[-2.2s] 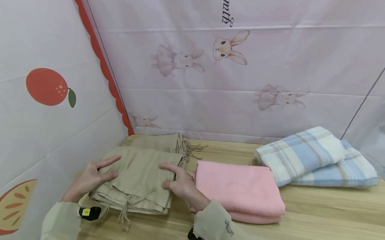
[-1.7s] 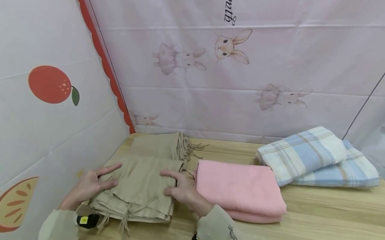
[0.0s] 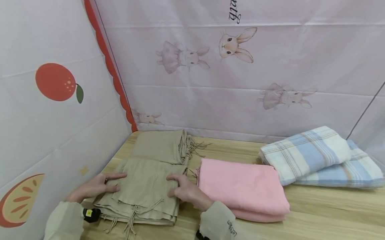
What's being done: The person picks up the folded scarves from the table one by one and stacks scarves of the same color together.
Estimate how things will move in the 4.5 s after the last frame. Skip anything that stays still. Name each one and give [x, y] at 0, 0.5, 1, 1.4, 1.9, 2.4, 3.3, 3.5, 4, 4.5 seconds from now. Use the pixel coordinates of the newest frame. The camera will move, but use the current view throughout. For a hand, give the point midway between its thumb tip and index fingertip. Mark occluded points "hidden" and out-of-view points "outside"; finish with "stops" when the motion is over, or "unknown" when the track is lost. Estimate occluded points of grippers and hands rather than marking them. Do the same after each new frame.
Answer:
left hand: [122, 181] [123, 163] [130, 155] [131, 153] [134, 150] [135, 147] [137, 147] [138, 147] [138, 144] [142, 147]
right hand: [165, 186] [174, 169] [174, 157] [175, 154] [177, 149] [176, 146] [173, 149] [174, 148] [174, 147] [169, 147]

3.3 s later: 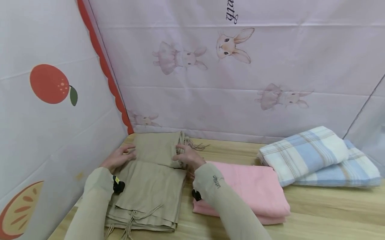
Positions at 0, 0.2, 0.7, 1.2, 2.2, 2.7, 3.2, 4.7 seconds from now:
beige fringed scarf: [158, 149] [158, 149] [158, 149] [156, 148] [157, 146] [159, 140] [160, 140] [155, 155]
left hand: [133, 150] [134, 149] [135, 147] [139, 150] [140, 140] [140, 133] [139, 133] [133, 146]
right hand: [171, 151] [172, 150] [172, 149] [167, 149] [171, 147] [175, 141] [177, 141] [174, 158]

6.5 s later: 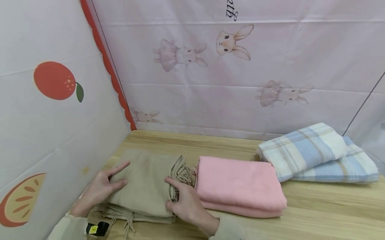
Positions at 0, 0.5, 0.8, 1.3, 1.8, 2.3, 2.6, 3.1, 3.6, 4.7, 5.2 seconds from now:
beige fringed scarf: [140, 215] [140, 215] [144, 202] [148, 190] [150, 192] stops
beige fringed scarf: [146, 183] [148, 185] [151, 174] [155, 164] stops
left hand: [127, 170] [130, 178] [134, 169] [138, 161] [147, 148] [170, 144] [183, 144] [207, 143] [226, 146] [257, 150] [260, 147]
right hand: [164, 189] [168, 193] [172, 181] [174, 172] [185, 162] [217, 151] [234, 147] [258, 147] [279, 147] [318, 141] unknown

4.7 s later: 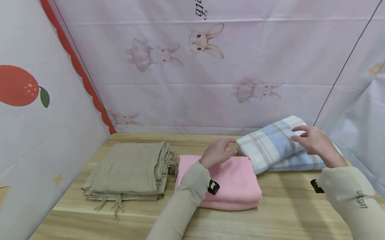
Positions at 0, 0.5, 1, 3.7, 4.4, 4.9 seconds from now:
blue and white plaid scarf: [275, 143] [275, 143] [275, 143] [285, 134] [297, 139] [302, 145]
left hand: [234, 145] [237, 142] [240, 145] [256, 130] [264, 133] [270, 139]

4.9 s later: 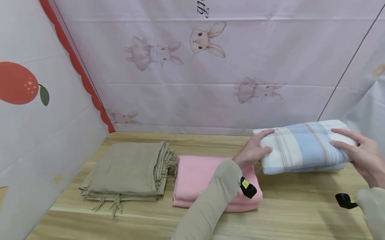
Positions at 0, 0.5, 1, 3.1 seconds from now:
blue and white plaid scarf: [304, 147] [310, 154] [315, 161] [320, 201]
left hand: [271, 140] [275, 146] [279, 152] [288, 187]
right hand: [326, 135] [332, 143] [336, 150] [335, 193]

